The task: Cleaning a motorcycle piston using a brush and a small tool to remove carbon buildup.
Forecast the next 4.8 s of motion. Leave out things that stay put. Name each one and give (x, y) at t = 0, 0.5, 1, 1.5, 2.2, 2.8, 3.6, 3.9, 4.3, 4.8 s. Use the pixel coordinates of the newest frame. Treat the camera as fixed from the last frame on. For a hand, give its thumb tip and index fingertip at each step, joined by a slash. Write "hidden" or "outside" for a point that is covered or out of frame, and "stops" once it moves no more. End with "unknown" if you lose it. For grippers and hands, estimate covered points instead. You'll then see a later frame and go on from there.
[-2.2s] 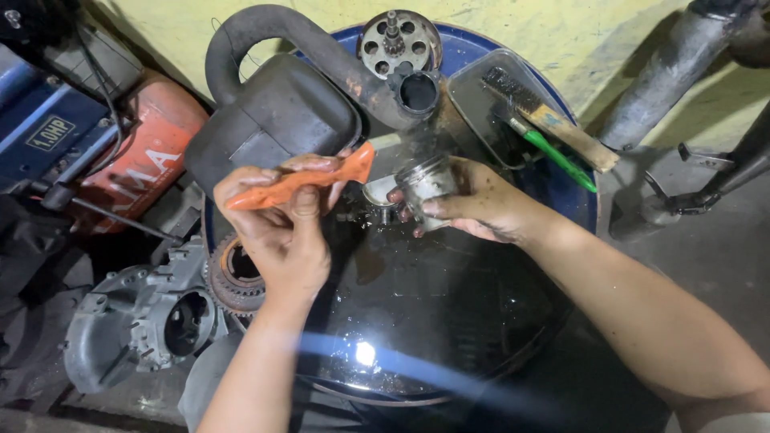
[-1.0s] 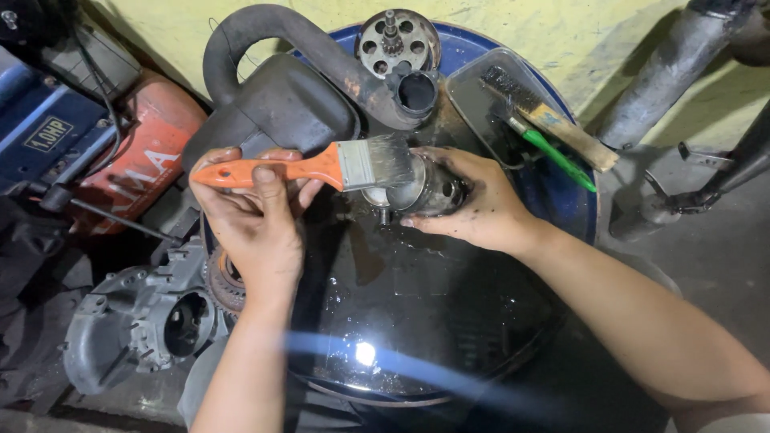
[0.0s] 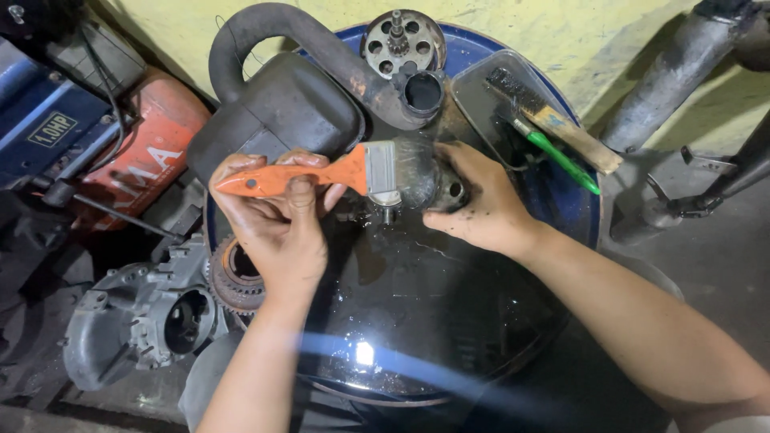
metal motorcycle piston: (436, 183) (438, 174) (441, 175) (435, 178) (448, 175) (456, 170) (444, 183) stops
orange-handled paintbrush: (328, 174) (319, 169) (334, 170) (337, 172) (333, 174) (328, 179) (332, 180) (349, 213) (383, 233) (413, 239)
left hand: (305, 173)/(259, 162) (301, 167)/(252, 163) (321, 177)/(279, 177) (319, 181)/(289, 183) (321, 175)/(262, 175) (329, 177)/(264, 177) (319, 194)/(282, 195) (349, 239)/(325, 251) (397, 267)/(403, 251) (419, 280)/(431, 256)
right hand: (419, 213)/(422, 151) (424, 209)/(427, 148) (421, 180)/(425, 153) (425, 182)/(417, 157) (427, 205)/(444, 143) (433, 193)/(458, 137) (420, 209)/(449, 145) (424, 206)/(440, 151) (426, 204)/(433, 149) (424, 205)/(433, 156)

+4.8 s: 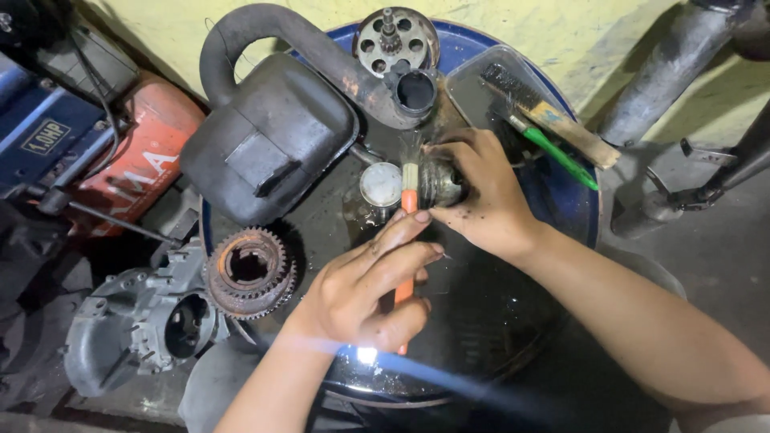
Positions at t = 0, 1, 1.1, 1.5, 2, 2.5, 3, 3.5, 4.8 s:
metal motorcycle piston: (438, 182) (433, 171) (433, 172) (433, 177) (438, 177) (439, 158) (432, 175) (432, 181) (403, 254)
orange-handled paintbrush: (407, 241) (393, 234) (391, 234) (388, 233) (416, 259) (410, 247) (358, 223) (313, 213) hidden
left hand: (414, 281)/(425, 257) (414, 263)/(413, 239) (409, 265)/(413, 241) (400, 275)/(410, 246) (419, 323)/(436, 279) (428, 305)/(424, 272) (369, 271)/(360, 267) (333, 230)/(292, 238) (514, 134)/(538, 127)
right hand: (419, 204)/(427, 154) (415, 199)/(434, 139) (413, 198)/(433, 142) (412, 199)/(423, 146) (421, 205)/(429, 143) (420, 187)/(437, 131) (411, 206)/(425, 146) (407, 210)/(422, 152) (408, 279)/(378, 230)

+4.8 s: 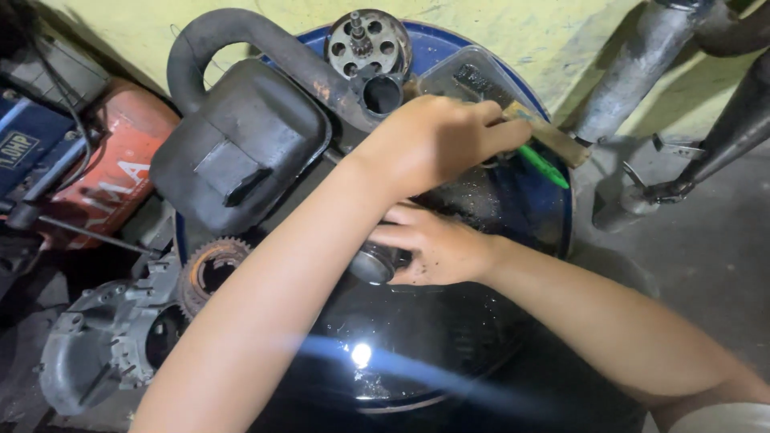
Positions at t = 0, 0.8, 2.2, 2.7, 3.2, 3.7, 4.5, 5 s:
metal motorcycle piston: (377, 260) (391, 270) (375, 254) (388, 207) (387, 212) (392, 204) (398, 212) (398, 195)
orange-handled paintbrush: hidden (463, 123) (481, 147) stops
small black wire brush: hidden hidden (450, 85) (277, 176) (304, 192) (314, 179) (329, 187) (306, 172)
left hand: (481, 136)/(503, 130) (512, 187)/(504, 184) (439, 89)/(450, 77) (207, 173)/(201, 180) (275, 181)/(241, 167) (278, 153)/(288, 148) (327, 179)/(302, 167) (302, 163)/(279, 158)
right hand: (383, 284)/(350, 236) (392, 272)/(379, 245) (385, 278)/(349, 229) (371, 241)/(374, 173) (376, 237)/(375, 178) (380, 232)/(375, 175) (375, 240)/(380, 183) (379, 215)/(383, 165)

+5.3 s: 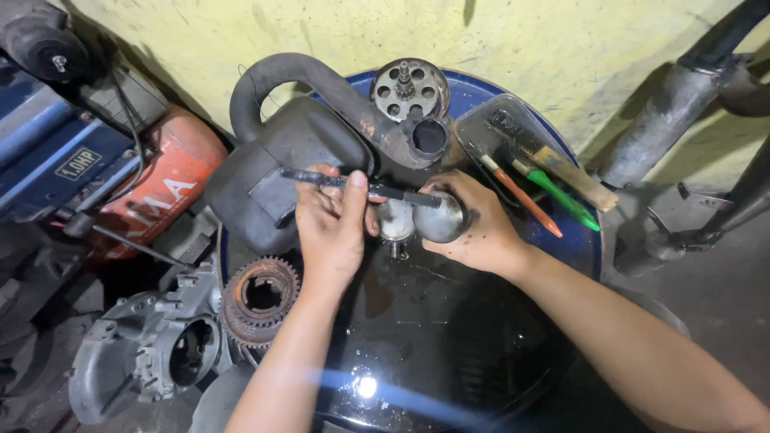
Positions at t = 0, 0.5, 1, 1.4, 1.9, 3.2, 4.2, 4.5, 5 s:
small black wire brush: (361, 188) (381, 176) (361, 171) (375, 175) (383, 176) (377, 180) (380, 201) (364, 195) (385, 204)
left hand: (357, 177)/(337, 172) (384, 165)/(361, 159) (358, 159)/(338, 154) (380, 163)/(355, 158) (391, 165)/(364, 157) (383, 169)/(355, 168) (382, 189)/(357, 192) (367, 183)/(340, 189) (393, 189)/(362, 196)

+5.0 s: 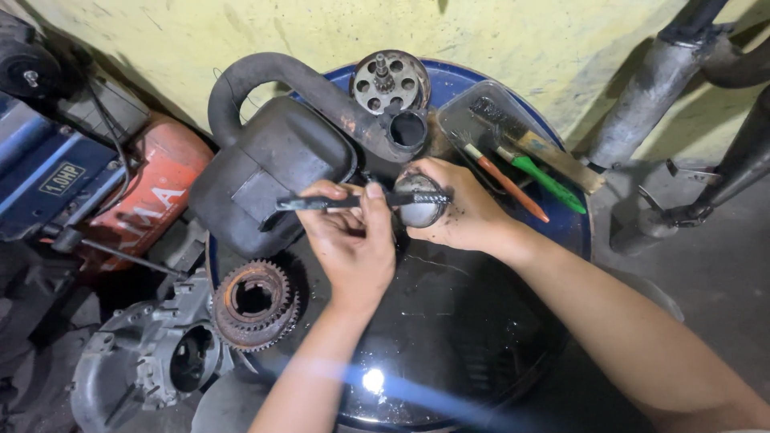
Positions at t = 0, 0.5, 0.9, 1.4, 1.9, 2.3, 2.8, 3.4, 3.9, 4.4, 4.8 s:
small black wire brush: (363, 201) (333, 192) (335, 193) (335, 195) (346, 191) (352, 191) (368, 186) (342, 211) (361, 223) (389, 230) (390, 239)
left hand: (370, 185)/(339, 194) (335, 174)/(307, 188) (341, 176)/(313, 191) (338, 178)/(307, 189) (346, 177)/(316, 186) (356, 180)/(326, 188) (352, 170)/(346, 168) (326, 209)/(307, 218) (349, 227)/(331, 226) (374, 246)/(360, 236) (374, 262)/(386, 234)

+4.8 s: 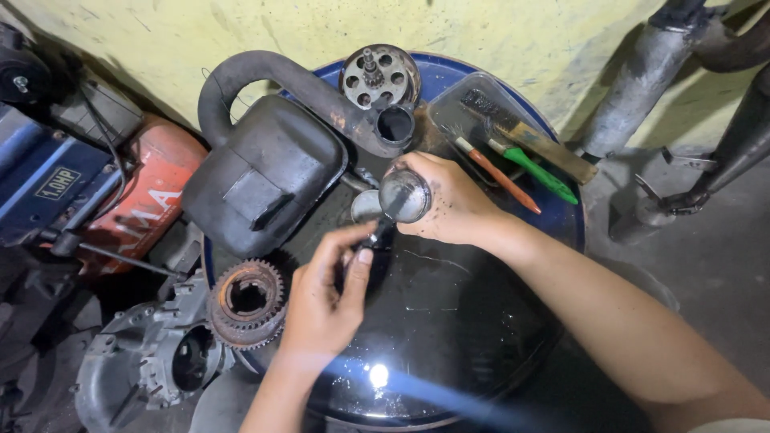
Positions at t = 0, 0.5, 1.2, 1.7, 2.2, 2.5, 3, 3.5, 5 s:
small black wire brush: (377, 235) (380, 230) (387, 212) (397, 207) (391, 211) (381, 212) (373, 219) (378, 230) (387, 227)
left hand: (362, 258)/(373, 229) (363, 246)/(377, 240) (380, 223)/(398, 199) (388, 222)/(404, 199) (388, 226)/(400, 208) (383, 224)/(393, 206) (367, 235)/(382, 216) (370, 250)/(379, 226) (377, 245)/(391, 224)

